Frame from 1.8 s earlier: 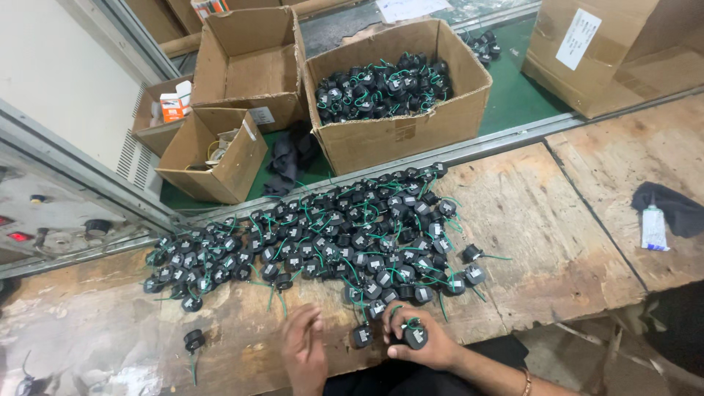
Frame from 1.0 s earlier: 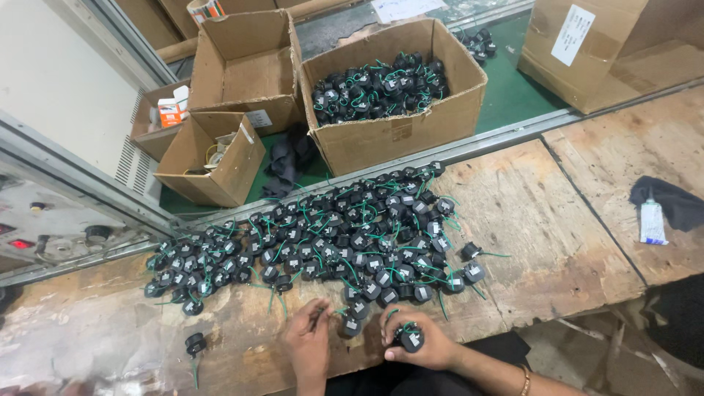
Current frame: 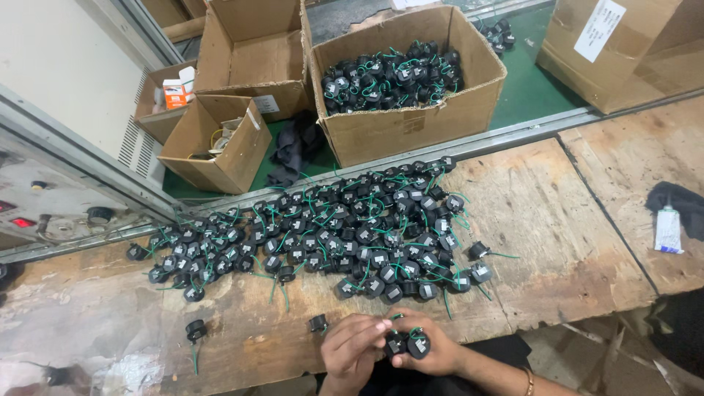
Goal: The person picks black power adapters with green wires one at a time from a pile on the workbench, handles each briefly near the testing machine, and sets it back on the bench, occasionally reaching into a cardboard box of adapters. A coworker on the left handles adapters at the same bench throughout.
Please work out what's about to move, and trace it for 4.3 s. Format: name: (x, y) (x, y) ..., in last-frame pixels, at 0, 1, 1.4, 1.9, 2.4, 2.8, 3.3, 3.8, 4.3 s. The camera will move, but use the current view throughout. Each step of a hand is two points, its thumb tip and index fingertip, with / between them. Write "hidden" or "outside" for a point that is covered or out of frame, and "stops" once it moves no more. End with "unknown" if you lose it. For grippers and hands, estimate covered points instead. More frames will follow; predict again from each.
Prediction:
black adapter with green wire: (418, 344) (430, 315) (433, 313) (430, 331) (431, 319) (436, 310) (436, 317) (440, 325) (478, 165)
black adapter with green wire: (396, 343) (413, 302) (416, 303) (411, 322) (415, 306) (422, 299) (425, 303) (426, 317) (458, 162)
black adapter with green wire: (318, 323) (339, 339) (403, 320) (396, 339) (398, 329) (407, 320) (408, 316) (410, 324) (446, 166)
black adapter with green wire: (345, 288) (345, 288) (345, 288) (345, 288) (345, 288) (352, 305) (393, 320) (396, 337) (430, 174)
left hand: (380, 332)/(381, 324) (341, 335)/(341, 321) (376, 324)/(383, 308) (388, 338)/(375, 328) (341, 307)/(328, 290) (359, 313)/(351, 290) (402, 319)/(391, 301) (403, 326)/(382, 326) (351, 315)/(361, 291)
right hand: (395, 365)/(385, 330) (418, 329)/(404, 300) (413, 327)/(404, 303) (407, 351)/(399, 323) (410, 342)/(402, 303) (420, 324)/(409, 291) (412, 333)/(412, 300) (417, 339)/(414, 309) (448, 174)/(462, 147)

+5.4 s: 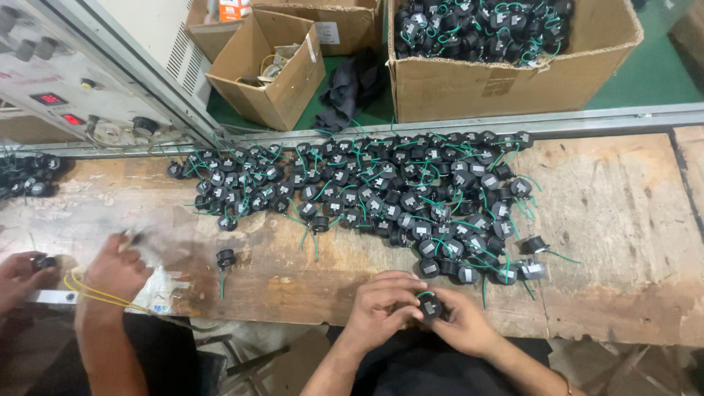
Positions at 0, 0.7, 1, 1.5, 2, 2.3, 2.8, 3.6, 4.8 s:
black adapter with green wire: (429, 306) (435, 317) (431, 303) (440, 307) (456, 308) (467, 308) (461, 324) (514, 161) hidden
black adapter with green wire: (352, 217) (365, 219) (407, 299) (422, 300) (444, 303) (448, 300) (447, 318) (492, 174) hidden
left hand: (419, 312)/(416, 304) (367, 229)/(366, 222) (403, 281)/(411, 275) (409, 304)/(409, 295) (441, 317)/(446, 317) (406, 289)/(407, 284) (439, 305)/(438, 299) (359, 261)/(352, 233) (405, 275)/(413, 272)
right hand: (420, 321)/(414, 307) (424, 323)/(416, 300) (417, 319)/(419, 287) (420, 318)/(419, 292) (429, 315)/(437, 301) (443, 322)/(452, 299) (448, 343)/(457, 256) (497, 169)/(485, 121) (420, 313)/(422, 259)

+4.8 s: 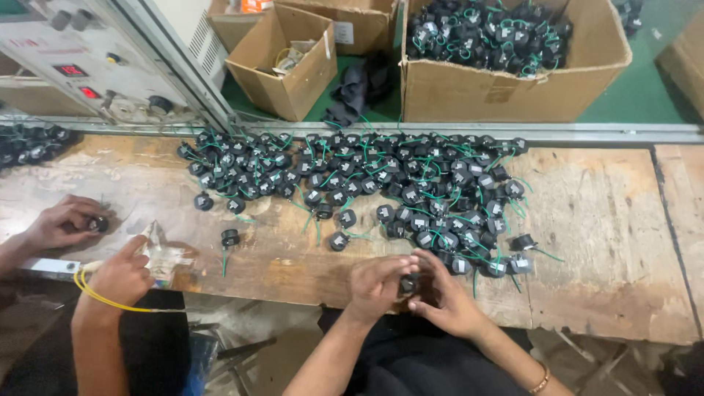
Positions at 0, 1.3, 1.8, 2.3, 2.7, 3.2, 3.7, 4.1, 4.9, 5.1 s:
black adapter with green wire: (408, 284) (414, 309) (409, 300) (418, 302) (435, 286) (430, 309) (439, 316) (448, 307) (443, 310) (451, 310)
black adapter with green wire: (347, 218) (347, 218) (347, 218) (351, 216) (383, 280) (414, 303) (430, 308) (431, 294) (434, 299) (435, 302)
black adapter with green wire: (385, 213) (385, 213) (385, 213) (385, 213) (385, 213) (385, 213) (385, 213) (384, 215) (424, 298) (426, 298)
left hand: (402, 265)/(410, 262) (412, 295)/(418, 281) (412, 303)/(400, 296) (369, 238)/(342, 209) (380, 289)/(384, 277) (413, 302)/(401, 291) (357, 221)/(359, 212) (389, 227)/(376, 207) (417, 281)/(421, 273) (409, 295)/(414, 285)
right hand: (412, 304)/(418, 253) (407, 327)/(403, 290) (412, 318)/(408, 292) (412, 317)/(406, 281) (420, 309)/(422, 272) (406, 324)/(413, 301) (411, 327)/(419, 312) (418, 315)/(413, 288) (412, 321)/(413, 291) (422, 321)/(416, 292)

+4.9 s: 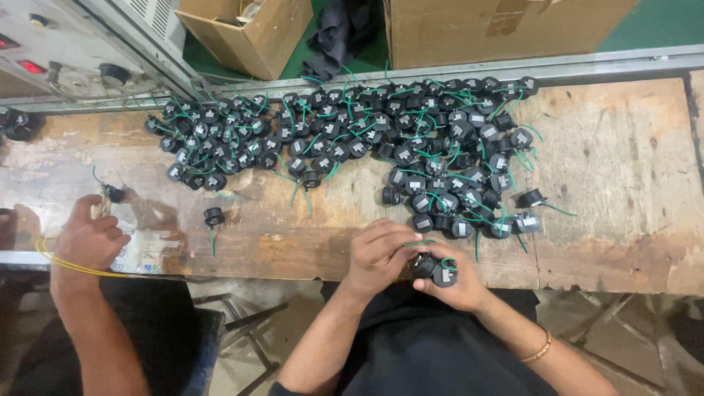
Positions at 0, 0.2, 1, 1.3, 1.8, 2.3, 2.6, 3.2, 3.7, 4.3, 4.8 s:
black adapter with green wire: (444, 274) (452, 273) (448, 284) (462, 261) (470, 253) (461, 262) (462, 268) (474, 253) (470, 259) (468, 261) (486, 247)
black adapter with green wire: (433, 264) (435, 267) (431, 268) (427, 262) (433, 245) (435, 249) (439, 255) hidden hidden hidden hidden
black adapter with green wire: (422, 265) (424, 265) (421, 283) (439, 254) (451, 234) (447, 245) (450, 250) (465, 234) (462, 237) (462, 239) (478, 225)
black adapter with green wire: (297, 166) (297, 166) (297, 166) (297, 166) (404, 260) (417, 256) (423, 261) (440, 246) (436, 239) (435, 240) (446, 225)
black adapter with green wire: (311, 178) (311, 178) (311, 178) (311, 178) (311, 178) (311, 178) (311, 178) (302, 204) (430, 260) (431, 261) (439, 247)
left hand: (416, 247)/(419, 239) (408, 262)/(412, 252) (392, 266)/(389, 253) (292, 195)/(282, 192) (382, 245)/(370, 240) (408, 263)/(398, 254) (390, 244)/(378, 239) (295, 208)/(293, 201) (410, 243)/(418, 235) (426, 252)/(416, 245) (384, 221)/(398, 196)
right hand: (413, 287)/(412, 256) (423, 286)/(416, 257) (420, 300)/(415, 279) (435, 273)/(424, 248) (455, 263)/(444, 229) (426, 267)/(432, 240) (426, 277)/(434, 242) (453, 261)/(452, 224) (442, 269)/(448, 229) (439, 270)/(450, 233) (452, 250)/(462, 206)

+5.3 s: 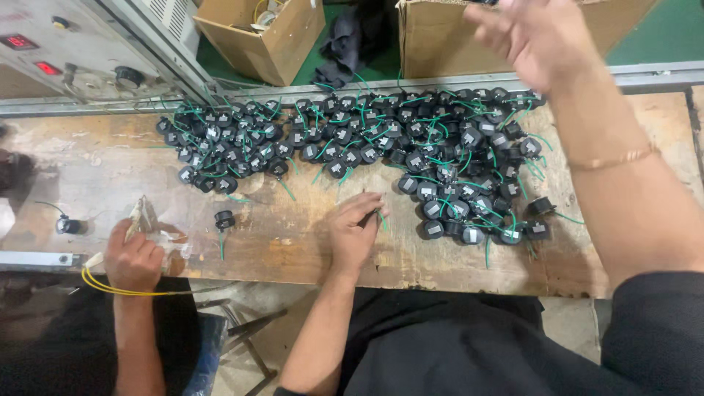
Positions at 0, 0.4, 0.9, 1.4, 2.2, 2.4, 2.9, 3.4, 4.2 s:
black adapter with green wire: (366, 218) (440, 273) (424, 264) (421, 269) (424, 252) (412, 244) (417, 268) (416, 266) (424, 267)
black adapter with green wire: hidden hidden hidden hidden (348, 211) (402, 241) (400, 264) (398, 262) (409, 259)
left hand: (381, 211)/(382, 200) (428, 260)/(434, 252) (421, 271)/(409, 260) (387, 200)/(388, 179) (361, 217)/(347, 205) (410, 256)/(403, 249) (396, 271)/(393, 256) (387, 263)/(386, 254) (394, 215)/(390, 199)

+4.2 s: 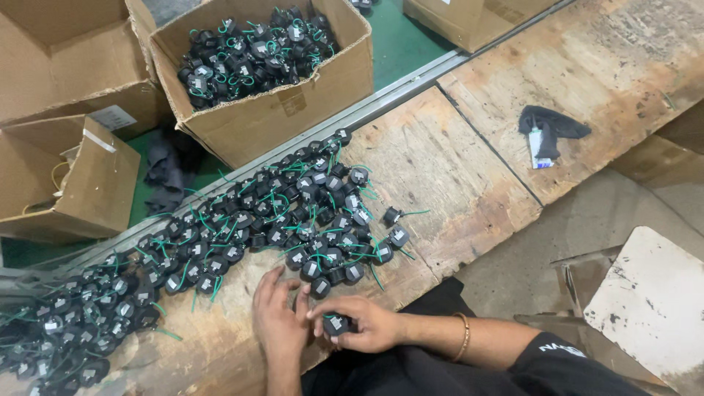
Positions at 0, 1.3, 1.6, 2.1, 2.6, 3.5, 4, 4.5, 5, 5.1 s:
black adapter with green wire: (334, 323) (340, 313) (341, 321) (359, 321) (373, 305) (378, 325) (369, 236) hidden hidden hidden
black adapter with green wire: hidden hidden hidden hidden (287, 306) (352, 334) (344, 244) hidden hidden hidden
black adapter with green wire: (320, 287) (320, 287) (320, 287) (320, 288) (314, 299) (314, 299) (314, 299) (314, 299) (363, 325) (357, 322)
left hand: (305, 287)/(292, 276) (324, 318)/(320, 314) (329, 324)/(311, 324) (324, 289)/(314, 278) (289, 321)/(280, 303) (344, 340)/(334, 336) (285, 334)/(274, 332) (284, 322)/(282, 317) (334, 305)/(337, 297) (332, 318)/(333, 311)
right hand: (337, 340)/(314, 319) (334, 343)/(325, 319) (326, 337)/(322, 319) (338, 345)/(349, 324) (349, 328)/(359, 313) (360, 356)/(349, 329) (348, 260)/(333, 240) (304, 213)/(288, 205) (363, 344)/(353, 329) (362, 340)/(353, 328)

